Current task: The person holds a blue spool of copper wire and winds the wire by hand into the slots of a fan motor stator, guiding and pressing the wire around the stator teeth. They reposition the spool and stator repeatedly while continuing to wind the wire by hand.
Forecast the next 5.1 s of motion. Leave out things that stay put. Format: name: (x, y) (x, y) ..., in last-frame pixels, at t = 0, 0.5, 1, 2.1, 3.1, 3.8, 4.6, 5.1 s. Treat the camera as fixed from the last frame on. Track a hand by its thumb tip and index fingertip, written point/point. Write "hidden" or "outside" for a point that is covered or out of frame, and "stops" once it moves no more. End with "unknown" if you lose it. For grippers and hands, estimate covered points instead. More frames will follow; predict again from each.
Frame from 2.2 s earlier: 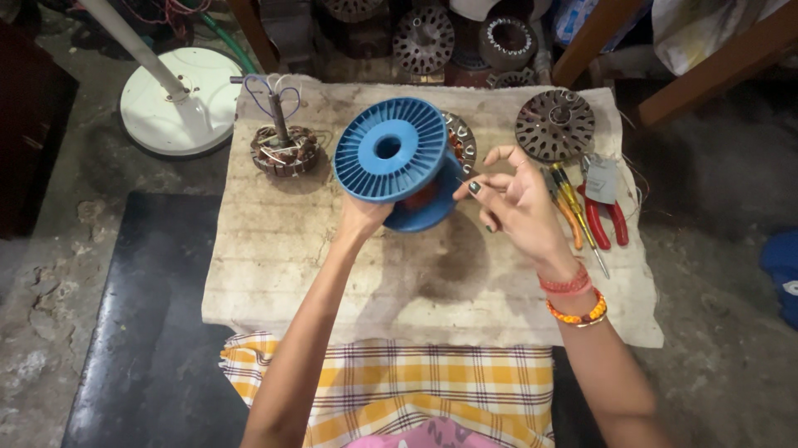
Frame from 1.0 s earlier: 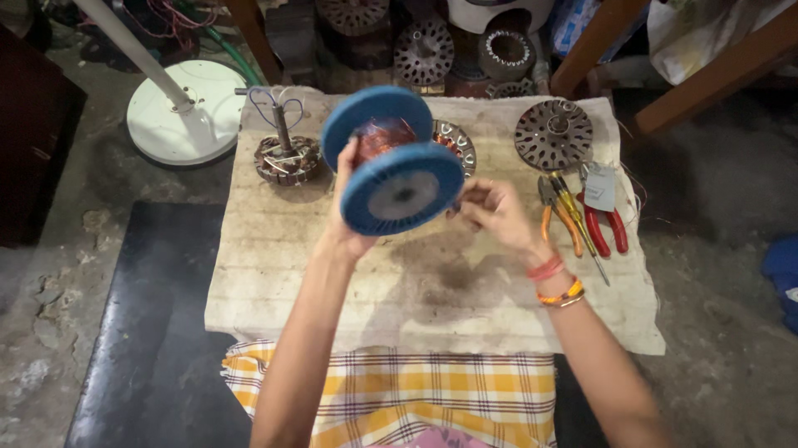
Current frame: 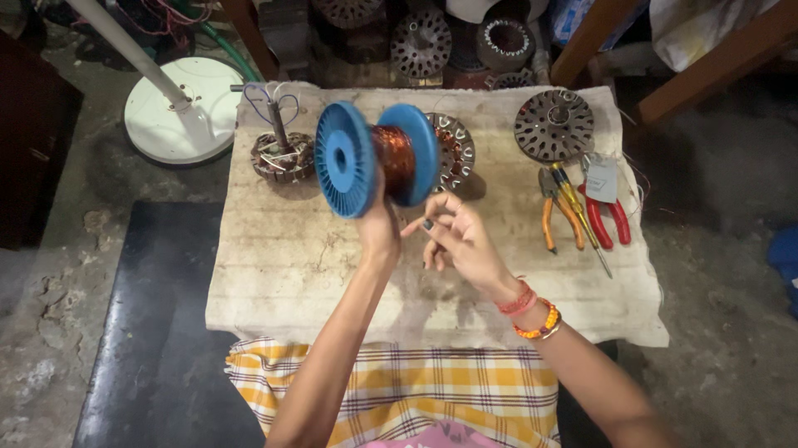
blue spool of copper wire: (377, 158) (369, 161) (389, 185) (396, 175) (363, 156) (386, 199) (377, 175) (352, 175)
left hand: (379, 175)/(376, 157) (329, 150)/(382, 147) (392, 190)/(381, 167) (358, 159)/(396, 159) (350, 168)/(360, 153) (379, 180)/(382, 171) (394, 182)/(372, 160) (370, 182)/(336, 162)
right hand: (431, 224)/(432, 217) (451, 216)/(455, 208) (466, 180)/(470, 172) (431, 204)/(438, 157) (415, 228)/(422, 200) (447, 183)/(446, 156) (436, 184)/(430, 146) (438, 153)/(416, 124)

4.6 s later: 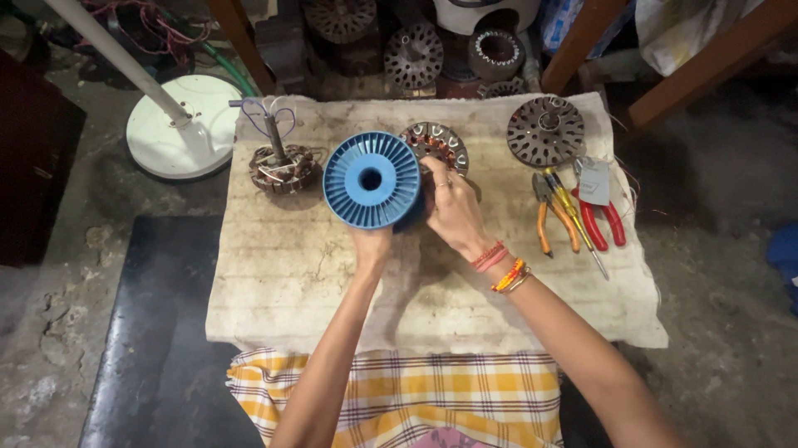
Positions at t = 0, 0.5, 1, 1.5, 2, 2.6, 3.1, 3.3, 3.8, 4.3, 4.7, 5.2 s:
blue spool of copper wire: (374, 184) (350, 185) (346, 182) (349, 191) stops
partly wound stator with white slot liners: (431, 156) (431, 156) (431, 156) (436, 160) (452, 168) stops
left hand: (391, 191)/(370, 170) (367, 191)/(334, 173) (371, 206)/(327, 194) (435, 174)/(401, 143) (444, 169)/(441, 141) (441, 177)/(437, 148) stops
right hand: (433, 192)/(426, 155) (434, 162)/(412, 133) (437, 115)/(427, 79) (436, 125)/(435, 78) (458, 126)/(459, 70) (473, 139)/(471, 79) (457, 127)/(454, 71) (456, 117)/(472, 61) (449, 146)/(450, 64) (471, 146)/(456, 87) (474, 120)/(477, 66) (441, 125)/(460, 75)

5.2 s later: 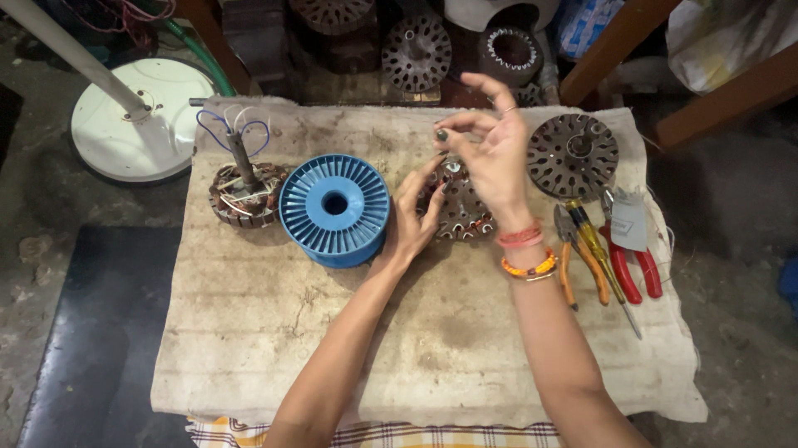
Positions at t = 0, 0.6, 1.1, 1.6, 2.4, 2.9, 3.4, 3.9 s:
right hand: (442, 133)/(467, 77) (463, 168)/(453, 95) (484, 143)/(471, 102) (454, 130)/(458, 88) (469, 165)/(454, 102) (469, 167)/(457, 96) (469, 161)/(451, 117) (475, 132)/(470, 83)

